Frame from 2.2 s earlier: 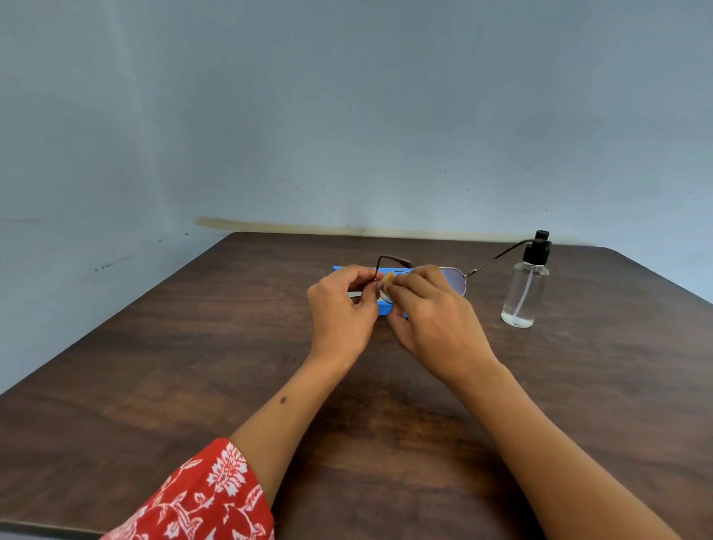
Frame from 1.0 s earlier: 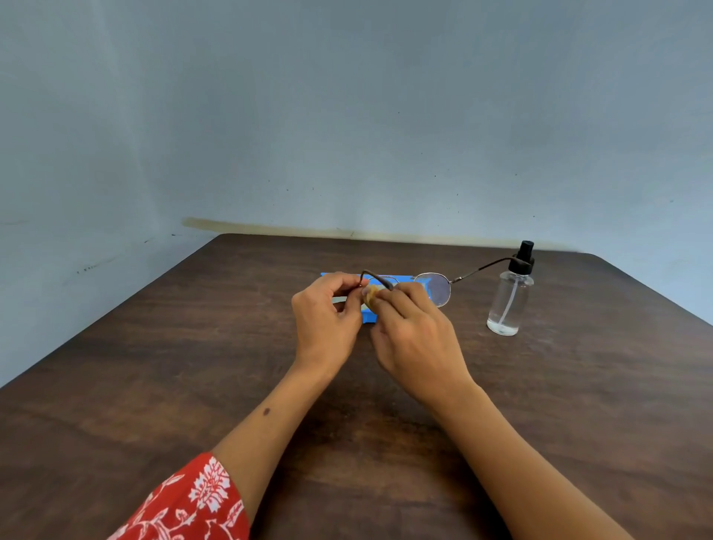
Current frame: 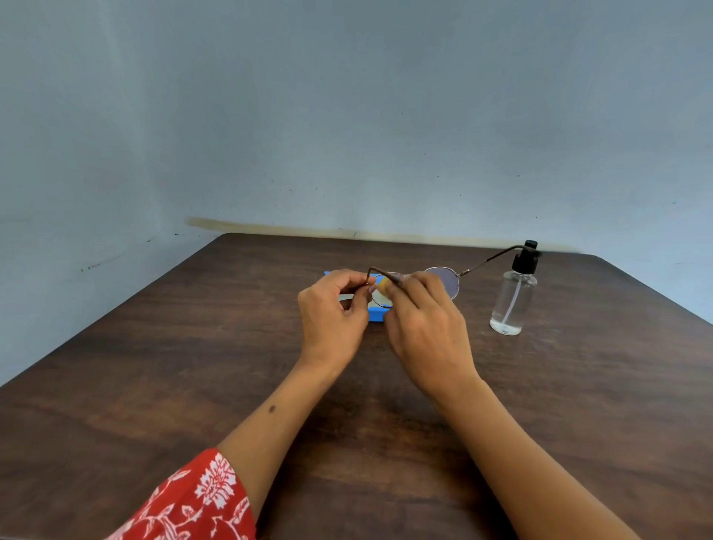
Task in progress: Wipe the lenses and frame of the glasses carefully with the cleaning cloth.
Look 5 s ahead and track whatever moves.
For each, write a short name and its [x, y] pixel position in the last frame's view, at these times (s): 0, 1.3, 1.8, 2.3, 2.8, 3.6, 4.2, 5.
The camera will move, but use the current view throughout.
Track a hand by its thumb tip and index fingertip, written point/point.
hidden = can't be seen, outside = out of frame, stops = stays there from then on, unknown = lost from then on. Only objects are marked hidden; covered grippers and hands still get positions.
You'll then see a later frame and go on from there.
thin metal-framed glasses: [416, 282] [411, 287] [411, 288] [412, 288] [413, 287] [419, 286] [397, 283] [405, 277]
small yellow cleaning cloth: [382, 284] [375, 294] [376, 291] [375, 296] [376, 296] [392, 279] [367, 317] [378, 289]
left hand: [365, 285]/[373, 278] [362, 287]/[370, 282] [361, 287]/[370, 280] [361, 289]/[371, 283] [363, 290]/[372, 284] [370, 288]/[378, 280] [355, 284]/[357, 276] [360, 287]/[364, 282]
right hand: [401, 300]/[394, 288] [389, 309]/[379, 300] [389, 310]/[379, 297] [388, 313]/[379, 307] [389, 311]/[379, 303] [407, 298]/[401, 284] [380, 325]/[369, 322] [387, 306]/[381, 294]

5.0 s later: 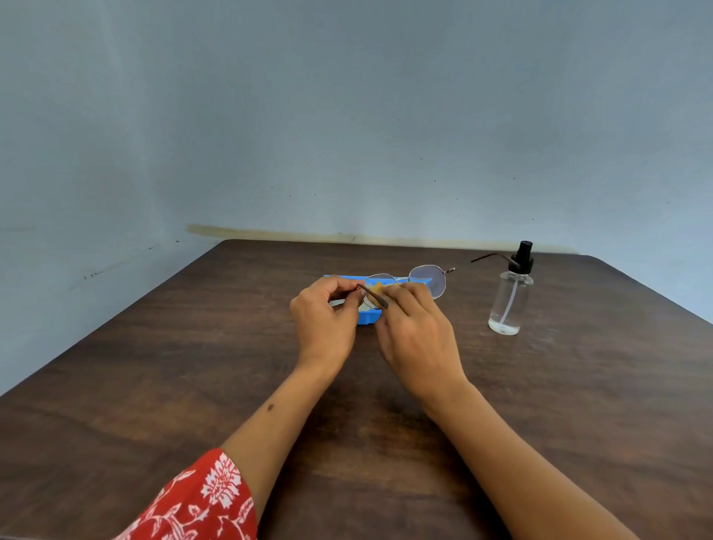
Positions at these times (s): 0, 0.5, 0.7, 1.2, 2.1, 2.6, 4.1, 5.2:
thin metal-framed glasses: [403, 279] [395, 273] [399, 281] [406, 283] [403, 285] [396, 283] [387, 282] [385, 282]
small yellow cleaning cloth: [377, 292] [383, 290] [362, 303] [371, 292] [368, 300] [364, 299] [414, 283] [423, 285]
left hand: [359, 290]/[363, 285] [354, 286]/[360, 281] [355, 290]/[360, 283] [362, 288]/[367, 280] [357, 289]/[364, 283] [355, 287]/[358, 283] [345, 285]/[349, 279] [343, 286]/[347, 280]
right hand: [386, 308]/[380, 296] [392, 305]/[388, 291] [374, 320]/[365, 303] [384, 308]/[377, 291] [380, 312]/[373, 295] [378, 313]/[368, 298] [409, 307]/[412, 287] [422, 304]/[424, 289]

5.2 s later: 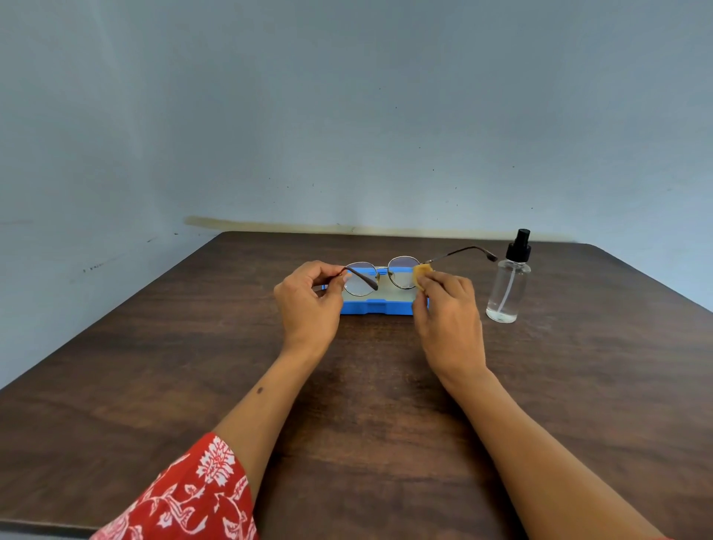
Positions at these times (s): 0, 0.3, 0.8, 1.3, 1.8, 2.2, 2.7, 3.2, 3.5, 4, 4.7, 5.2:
small yellow cleaning cloth: [421, 274] [411, 276] [421, 273] [412, 275] [406, 277] [404, 278] [410, 278] [423, 274] [420, 273] [416, 272] [423, 275] [408, 277]
left hand: [341, 276]/[345, 270] [340, 276]/[345, 269] [345, 275]/[350, 271] [341, 275]/[346, 268] [344, 275]/[347, 269] [345, 277]/[348, 271] [350, 278]/[351, 271] [354, 276]/[355, 271] stops
right hand: [420, 293]/[422, 278] [410, 297]/[410, 281] [420, 291]/[420, 276] [412, 295]/[412, 278] [406, 295]/[407, 279] [404, 298]/[403, 282] [411, 297]/[411, 281] [423, 293]/[423, 276] [423, 298]/[422, 275] [418, 300]/[416, 277] [424, 299]/[423, 278] [410, 303]/[407, 280]

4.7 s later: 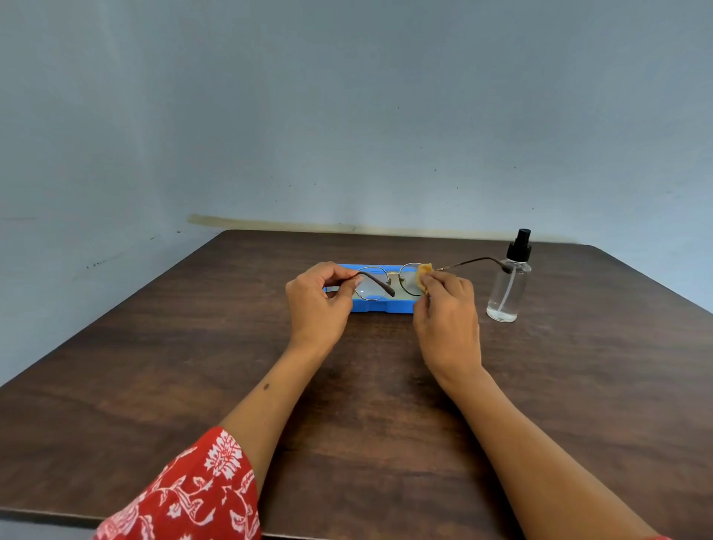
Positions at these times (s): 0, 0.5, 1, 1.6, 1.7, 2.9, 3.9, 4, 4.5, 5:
thin metal-framed glasses: [393, 275] [393, 278] [391, 274] [391, 273] [388, 272] [387, 273] [375, 265] [377, 270] [400, 284] [419, 262]
small yellow cleaning cloth: [424, 274] [409, 275] [424, 273] [411, 275] [410, 276] [412, 280] [404, 294] [423, 292] [437, 283] [452, 262]
left hand: [356, 278]/[358, 275] [358, 277]/[359, 273] [355, 278]/[357, 274] [354, 277]/[356, 274] [350, 277]/[354, 272] [349, 277]/[353, 274] [339, 272]/[339, 264] [340, 272]/[340, 265] [357, 280]/[356, 270] [379, 260]/[385, 261]
right hand: [425, 298]/[424, 277] [411, 301]/[408, 278] [426, 296]/[425, 277] [415, 301]/[411, 278] [416, 301]/[412, 279] [415, 303]/[412, 283] [411, 308]/[404, 292] [430, 294]/[426, 280] [444, 272]/[433, 271] [465, 241]/[453, 252]

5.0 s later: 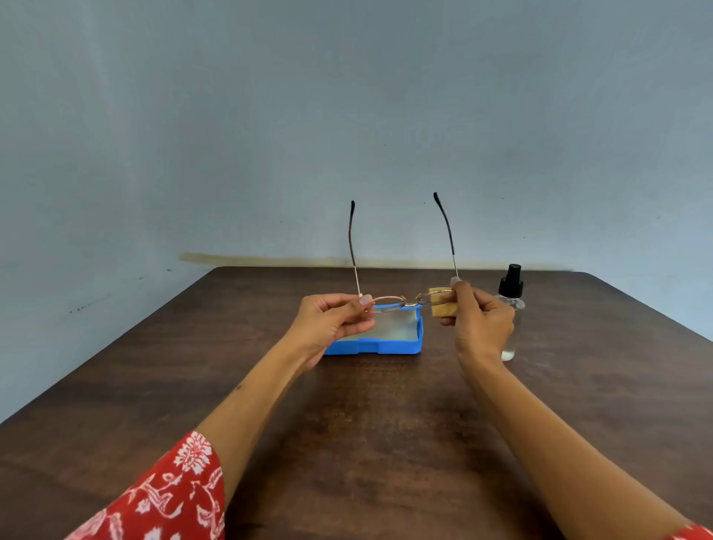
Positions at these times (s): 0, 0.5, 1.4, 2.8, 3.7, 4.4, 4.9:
thin metal-framed glasses: [409, 302] [405, 307] [383, 289] [400, 304] stops
small yellow cleaning cloth: [442, 302] [445, 300] [390, 275] [370, 290] [369, 290] [379, 288] [378, 288]
left hand: [367, 302]/[373, 302] [364, 296]/[368, 306] [343, 285]/[347, 294] [358, 301]/[362, 307] stops
right hand: [455, 279]/[443, 291] [464, 301]/[452, 288] [404, 301]/[394, 275] [374, 313]/[371, 295] [380, 318]/[373, 291] [398, 310]/[384, 288] [395, 313]/[381, 286]

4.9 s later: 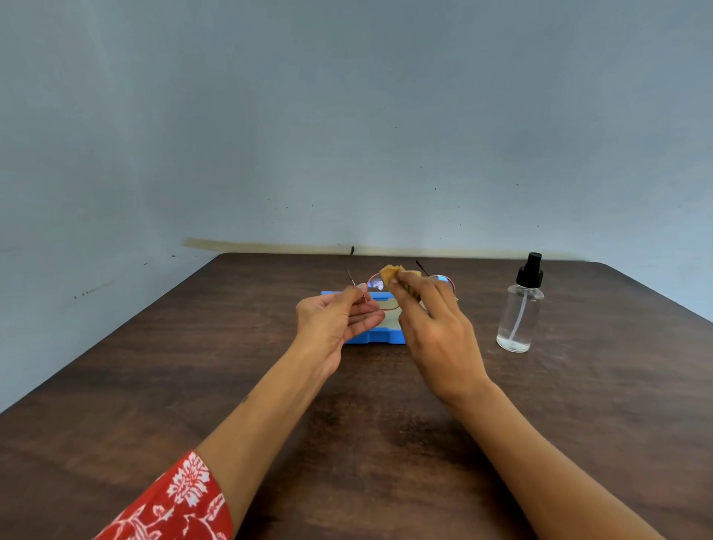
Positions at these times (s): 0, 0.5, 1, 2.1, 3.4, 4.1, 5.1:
thin metal-framed glasses: [412, 294] [416, 293] [408, 292] [390, 280] [393, 285] [387, 280] [389, 279]
small yellow cleaning cloth: [392, 275] [383, 273] [373, 285] [401, 280] [431, 273] [386, 284] [422, 280]
left hand: [367, 288]/[372, 295] [370, 286]/[374, 293] [365, 285]/[370, 293] [348, 277]/[352, 285] stops
right hand: [409, 302]/[395, 273] [401, 299]/[387, 272] [391, 304]/[377, 284] [422, 306]/[408, 275] [436, 305]/[440, 268] [398, 318]/[394, 278] [425, 315]/[429, 270]

